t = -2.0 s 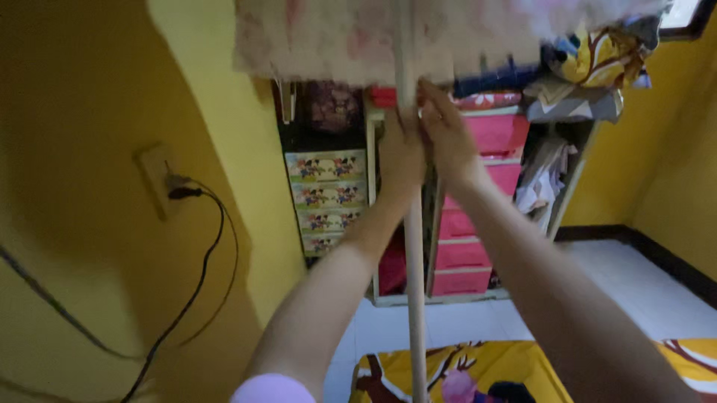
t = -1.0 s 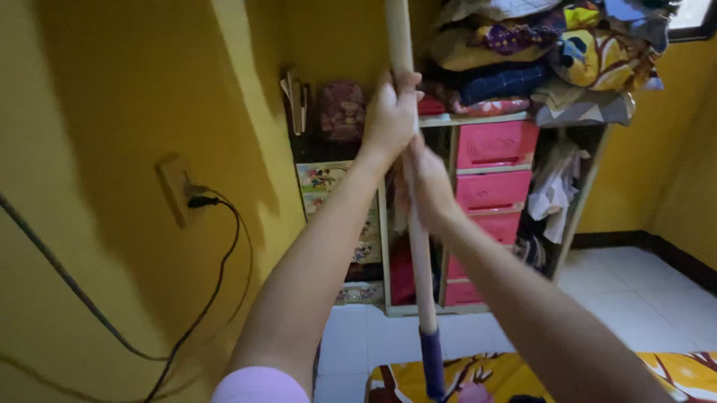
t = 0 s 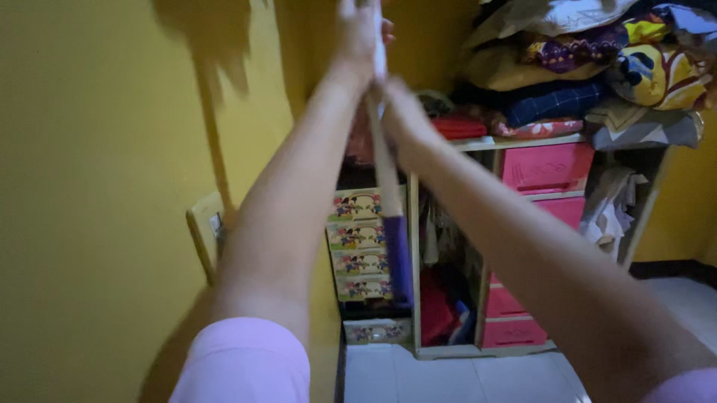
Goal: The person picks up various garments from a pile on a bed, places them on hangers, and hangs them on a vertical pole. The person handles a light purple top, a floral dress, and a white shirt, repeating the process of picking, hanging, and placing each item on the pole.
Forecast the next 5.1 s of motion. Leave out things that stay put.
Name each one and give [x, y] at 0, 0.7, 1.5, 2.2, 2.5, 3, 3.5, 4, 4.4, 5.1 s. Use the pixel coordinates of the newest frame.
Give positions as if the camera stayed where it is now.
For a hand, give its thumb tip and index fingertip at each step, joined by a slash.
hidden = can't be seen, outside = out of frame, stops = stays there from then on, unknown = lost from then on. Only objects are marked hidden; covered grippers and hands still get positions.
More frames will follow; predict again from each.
long white pole with purple grip: [380, 90] [369, 15] outside [335, 96] [401, 145] [507, 200] [586, 292] outside hidden hidden
left hand: outside outside outside [329, 48]/[334, 57] [406, 147]/[416, 147] [492, 216]/[500, 217] [597, 309]/[604, 317] outside unknown
right hand: [380, 77]/[366, 105] [368, 49]/[359, 86] [363, 4]/[360, 19] [354, 163]/[351, 177] [413, 126]/[419, 119] [495, 218]/[499, 211] [612, 319]/[622, 287] outside unknown

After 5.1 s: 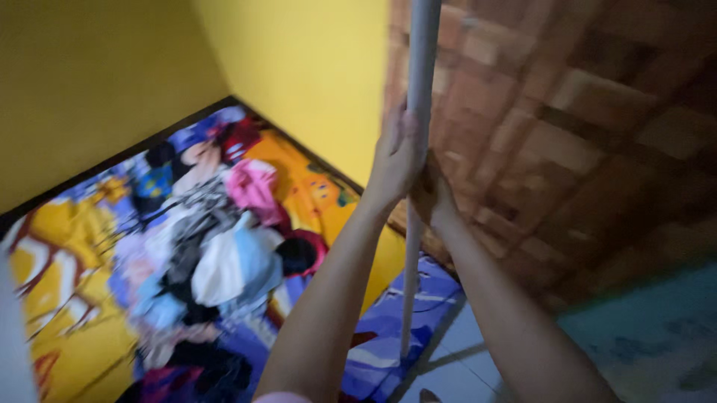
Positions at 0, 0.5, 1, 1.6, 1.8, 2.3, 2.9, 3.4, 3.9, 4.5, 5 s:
long white pole with purple grip: [418, 140] [587, 126] [695, 124] outside [702, 120] [690, 113] [697, 107] [666, 124] [621, 170] hidden hidden
white shirt: [218, 269] [218, 269] [218, 269] [218, 269] [218, 269] [218, 269] [218, 269] [218, 269] [218, 269] [218, 269] [235, 260]
left hand: [405, 117]/[412, 101] [561, 176]/[560, 167] [666, 187]/[668, 166] outside outside/[704, 95] [682, 111]/[674, 101] [676, 114]/[669, 101] [666, 126]/[652, 111] [533, 149]/[518, 124] [273, 281]/[262, 271] [244, 279]/[232, 271]
right hand: [406, 171]/[408, 155] [577, 121]/[586, 117] [666, 122]/[702, 123] [665, 148]/[683, 146] [653, 147]/[689, 131] [664, 152]/[686, 146] outside outside [519, 56]/[539, 38] [295, 271]/[292, 253] [243, 247]/[241, 238]

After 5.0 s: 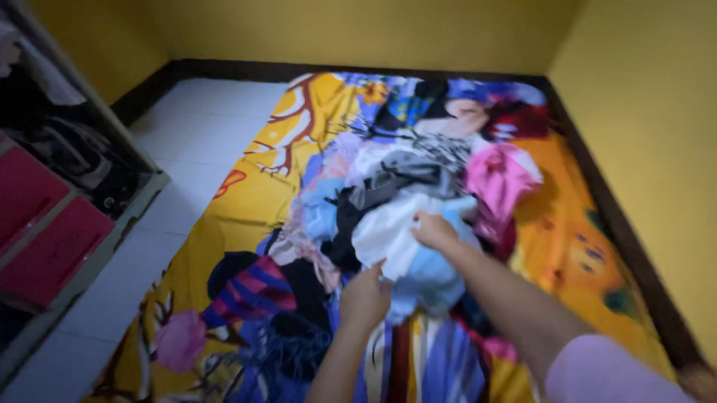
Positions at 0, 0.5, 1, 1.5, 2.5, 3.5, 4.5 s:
white shirt: [390, 233] [369, 205] [382, 227] [390, 238] [340, 275] hidden hidden
left hand: [390, 277]/[384, 255] [369, 246]/[365, 240] [374, 241]/[371, 236] [372, 238]/[365, 234] [348, 229]/[334, 213] [537, 251]/[470, 173] [611, 324]/[522, 301]
right hand: [412, 227]/[415, 214] [370, 247]/[373, 248] [391, 247]/[393, 244] [384, 258]/[376, 258] [346, 193]/[355, 176] [619, 146]/[567, 142] [486, 317]/[442, 331]

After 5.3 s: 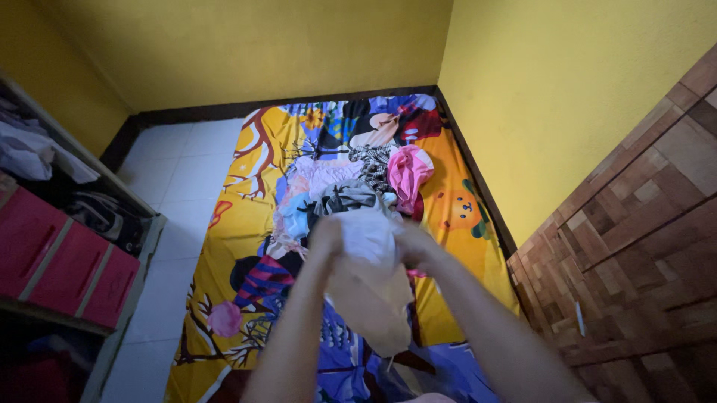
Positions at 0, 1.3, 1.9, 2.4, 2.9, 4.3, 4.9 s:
white shirt: [370, 274] [389, 273] [394, 258] [411, 267] [410, 260] [392, 286] [404, 269]
left hand: [336, 227]/[340, 229] [374, 205]/[388, 209] [377, 201]/[394, 198] [416, 210]/[424, 212] [373, 201]/[366, 193] [373, 197]/[400, 199] [374, 248]/[381, 249]
right hand: [388, 228]/[381, 223] [423, 232]/[421, 193] [435, 210]/[434, 201] [398, 215]/[385, 210] [427, 192]/[427, 172] [401, 304]/[383, 294] [411, 215]/[398, 223]

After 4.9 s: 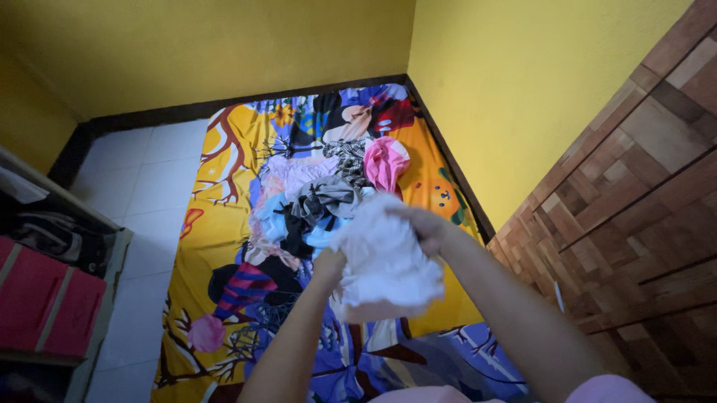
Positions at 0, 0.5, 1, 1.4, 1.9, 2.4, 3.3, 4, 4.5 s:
white shirt: [383, 260] [395, 249] [378, 254] [408, 260] [364, 241] [408, 240] [383, 219] [386, 250] [391, 233]
left hand: [352, 242]/[359, 242] [367, 246]/[364, 237] [369, 218]/[383, 218] [368, 244]/[382, 242] [370, 226]/[389, 223] [422, 255]/[438, 263] [344, 194]/[348, 192] [382, 195]/[377, 174] [349, 156]/[347, 139]
right hand: [387, 206]/[374, 215] [422, 203]/[417, 193] [400, 234]/[405, 207] [428, 200]/[413, 203] [417, 244]/[405, 241] [405, 249]/[397, 253] [428, 179]/[434, 171] [385, 193]/[381, 183] [423, 191]/[418, 170]

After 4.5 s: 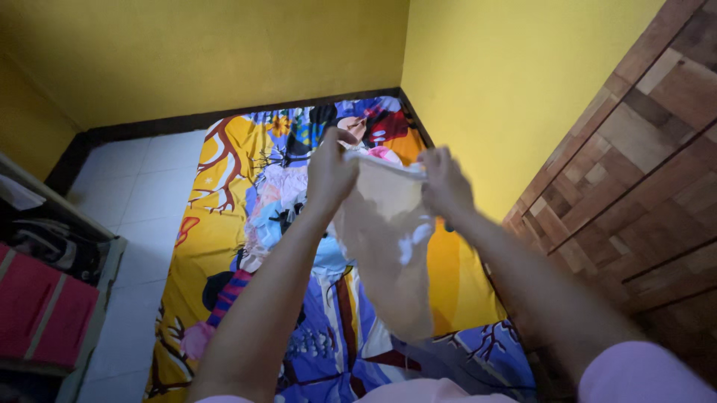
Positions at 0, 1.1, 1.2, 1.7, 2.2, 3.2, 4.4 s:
white shirt: [389, 229] [385, 259] [382, 254] [375, 235] [384, 221] [388, 239] [374, 241]
left hand: [348, 154]/[347, 138] [379, 175]/[387, 168] [377, 166]/[381, 147] [310, 193]/[310, 192] [317, 198]/[316, 181] [386, 221]/[382, 209] [307, 228]/[315, 208]
right hand: [420, 190]/[416, 170] [390, 184]/[386, 163] [385, 169]/[381, 156] [429, 151]/[418, 148] [426, 151]/[412, 122] [402, 158]/[394, 121] [427, 185]/[411, 178]

